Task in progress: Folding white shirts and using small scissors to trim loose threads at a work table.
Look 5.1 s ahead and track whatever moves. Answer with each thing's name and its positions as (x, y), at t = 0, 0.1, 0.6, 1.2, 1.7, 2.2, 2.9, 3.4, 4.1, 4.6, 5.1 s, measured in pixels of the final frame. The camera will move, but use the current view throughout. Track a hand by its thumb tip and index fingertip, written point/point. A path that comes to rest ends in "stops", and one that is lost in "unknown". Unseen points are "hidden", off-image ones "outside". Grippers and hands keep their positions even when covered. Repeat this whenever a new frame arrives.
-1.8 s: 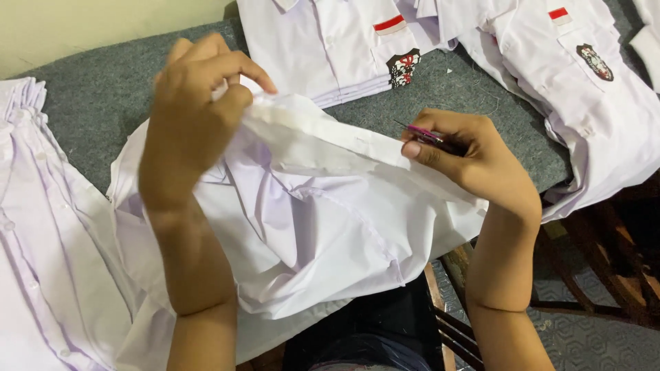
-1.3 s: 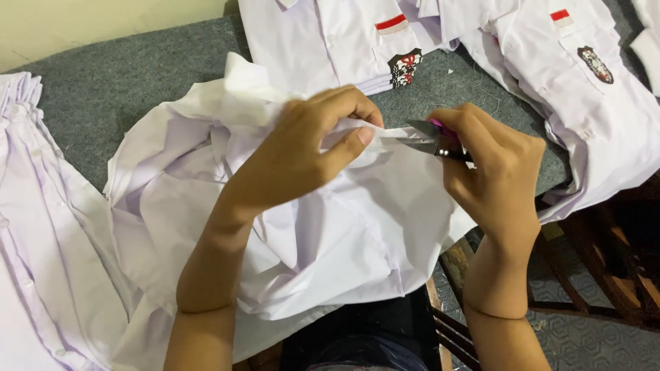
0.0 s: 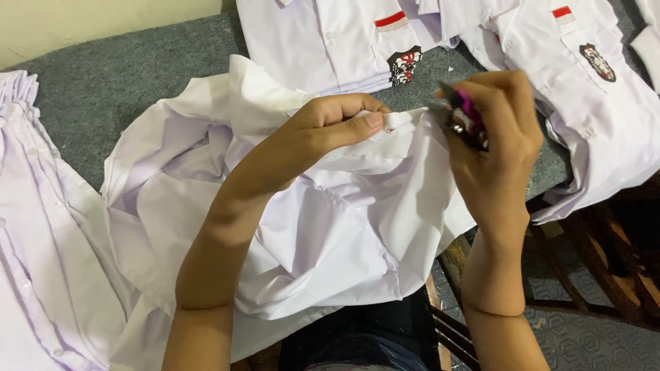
black and pink thread snips: (464, 115) (482, 118) (440, 165) (425, 170) (423, 169) (415, 161) (419, 157) (420, 154) (421, 156) (417, 153) (416, 152)
left hand: (381, 118)/(393, 136) (379, 115)/(385, 130) (383, 113)/(386, 126) (382, 113)/(389, 126) (382, 112)/(388, 124) (379, 106)/(386, 121) (377, 106)/(385, 120) (376, 105)/(385, 116) (381, 107)/(388, 118) (378, 105)/(386, 113) (376, 103)/(386, 112)
right hand: (435, 101)/(454, 92) (439, 109)/(466, 92) (441, 166)/(441, 217) (422, 157)/(436, 212) (420, 155)/(436, 213) (428, 152)/(419, 214) (412, 169)/(435, 177) (401, 164)/(438, 171) (401, 163)/(446, 181) (397, 160)/(441, 176) (393, 161)/(438, 171)

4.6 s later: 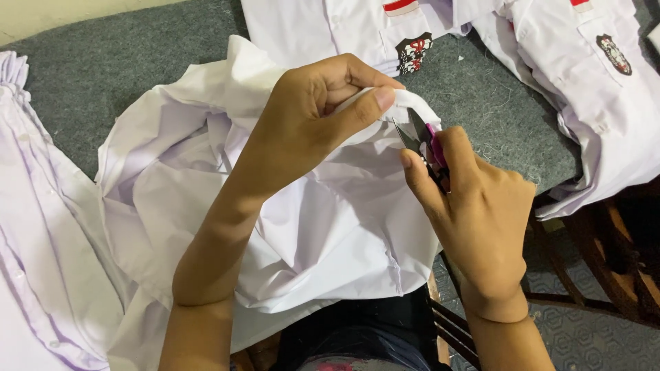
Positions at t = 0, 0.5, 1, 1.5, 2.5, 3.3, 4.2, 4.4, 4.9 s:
black and pink thread snips: (427, 147) (426, 146) (418, 152) (414, 154) (414, 155) (413, 150) (411, 150) (407, 146) (386, 142)
left hand: (391, 95)/(398, 104) (389, 93)/(398, 103) (394, 102)/(383, 128) (391, 98)/(386, 127) (390, 95)/(375, 131) (387, 96)/(377, 126) (385, 97)/(376, 124) (390, 98)/(375, 128) (379, 82)/(378, 102)
right hand: (406, 154)/(451, 171) (401, 155)/(448, 166) (389, 160)/(438, 162) (387, 159)/(434, 169) (386, 159)/(434, 163) (387, 156)/(432, 159) (387, 159)/(429, 166) (397, 164)/(426, 184) (413, 127)/(349, 158)

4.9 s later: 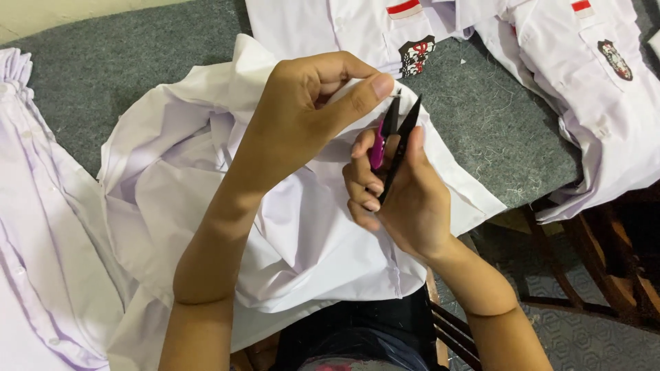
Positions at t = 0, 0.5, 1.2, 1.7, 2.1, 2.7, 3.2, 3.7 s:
black and pink thread snips: (392, 142) (403, 141) (432, 132) (464, 157) (432, 169) (493, 125) (446, 129) (441, 131)
left hand: (386, 83)/(384, 103) (391, 89)/(389, 108) (389, 93)/(385, 114) (402, 101)/(397, 141) (407, 101)/(411, 144) (400, 98)/(390, 139) (404, 98)/(333, 130) (404, 97)/(327, 126)
right hand: (419, 128)/(354, 158) (424, 127)/(393, 171) (453, 129)/(426, 182) (404, 126)/(423, 108) (412, 119)/(416, 120) (479, 165)/(478, 98) (421, 145)/(455, 116) (423, 145)/(446, 120)

